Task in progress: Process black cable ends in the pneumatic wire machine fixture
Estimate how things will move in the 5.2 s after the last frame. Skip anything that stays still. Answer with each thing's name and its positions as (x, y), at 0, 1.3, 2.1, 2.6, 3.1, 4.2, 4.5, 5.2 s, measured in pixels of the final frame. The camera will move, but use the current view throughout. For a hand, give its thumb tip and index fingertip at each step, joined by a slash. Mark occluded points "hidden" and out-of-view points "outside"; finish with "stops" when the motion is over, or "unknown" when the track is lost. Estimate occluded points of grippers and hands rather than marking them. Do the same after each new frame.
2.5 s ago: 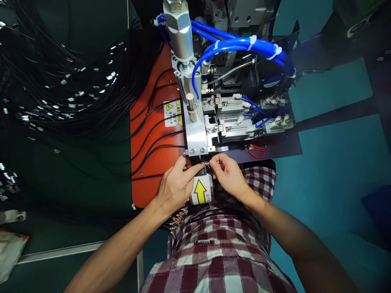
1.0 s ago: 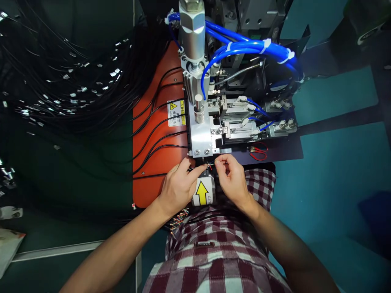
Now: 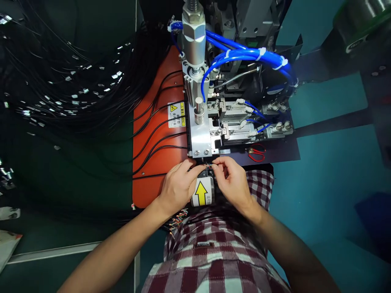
black cable: (141, 177) (141, 178) (142, 178) (141, 178) (139, 179) (138, 158) stops
left hand: (196, 172)/(205, 166) (197, 176)/(204, 167) (195, 174)/(206, 166) (194, 175)/(205, 166) (174, 187)/(181, 170) (156, 186)/(165, 177) (145, 217)/(151, 209) (118, 258)/(133, 250)
right hand: (214, 165)/(212, 164) (213, 169)/(212, 172) (210, 159)/(212, 168) (211, 160)/(212, 166) (212, 161)/(213, 166) (244, 179)/(239, 180) (241, 182)/(238, 184) (239, 193)/(239, 196)

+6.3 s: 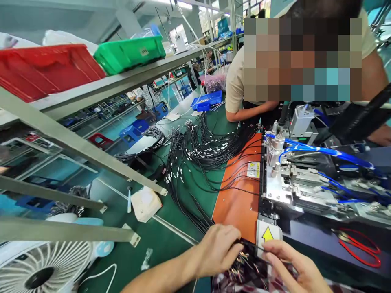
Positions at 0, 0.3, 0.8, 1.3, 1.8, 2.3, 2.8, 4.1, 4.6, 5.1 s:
black cable: (202, 225) (211, 219) (223, 216) stops
left hand: (242, 247)/(242, 244) (259, 235)/(261, 240) (276, 229)/(281, 234) (275, 231)/(275, 236) (277, 231)/(269, 231) (273, 223)/(271, 223) (275, 226)/(271, 227) (271, 223)/(266, 227) (270, 223)/(265, 226) (272, 224)/(270, 225)
right hand: (263, 256)/(258, 247) (277, 237)/(274, 236) (294, 227)/(289, 234) (280, 226)/(281, 234) (277, 229)/(279, 237) (272, 225)/(275, 234) (273, 229)/(273, 235) (271, 225)/(272, 229) stops

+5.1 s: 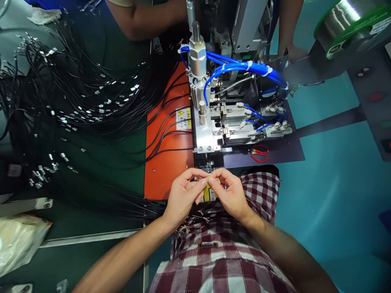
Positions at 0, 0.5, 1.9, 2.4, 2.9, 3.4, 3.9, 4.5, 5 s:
black cable: (147, 202) (146, 202) (146, 203) (146, 202) (148, 201) (153, 186) (152, 181) stops
left hand: (208, 178)/(207, 177) (207, 176)/(204, 180) (210, 179)/(207, 183) (209, 179)/(206, 184) (213, 182)/(212, 182) (201, 170)/(208, 167) (198, 168)/(207, 162) stops
right hand: (208, 178)/(210, 182) (209, 180)/(210, 184) (210, 179)/(212, 184) (210, 181)/(209, 181) (214, 177)/(215, 182) (217, 163)/(218, 167) (214, 160)/(215, 165) stops

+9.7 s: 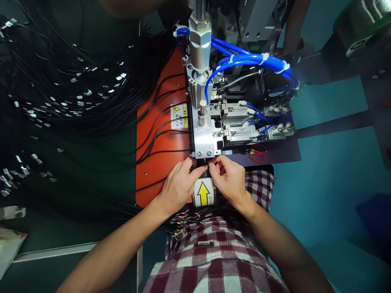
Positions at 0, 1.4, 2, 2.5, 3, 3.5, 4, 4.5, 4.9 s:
black cable: (142, 188) (143, 189) (144, 187) (143, 189) (142, 190) (143, 171) (136, 155) stops
left hand: (197, 174)/(206, 166) (200, 174)/(206, 167) (199, 174)/(205, 166) (198, 176)/(206, 167) (189, 179)/(199, 167) (176, 187)/(177, 167) (163, 169)/(172, 157) (105, 215)/(117, 208) (171, 216)/(177, 207)
right hand: (211, 163)/(212, 168) (217, 164)/(219, 170) (213, 166)/(215, 169) (214, 162)/(214, 168) (214, 163)/(214, 168) (214, 163)/(213, 167) (251, 180)/(245, 179) (231, 196)/(226, 194) (210, 211)/(212, 201)

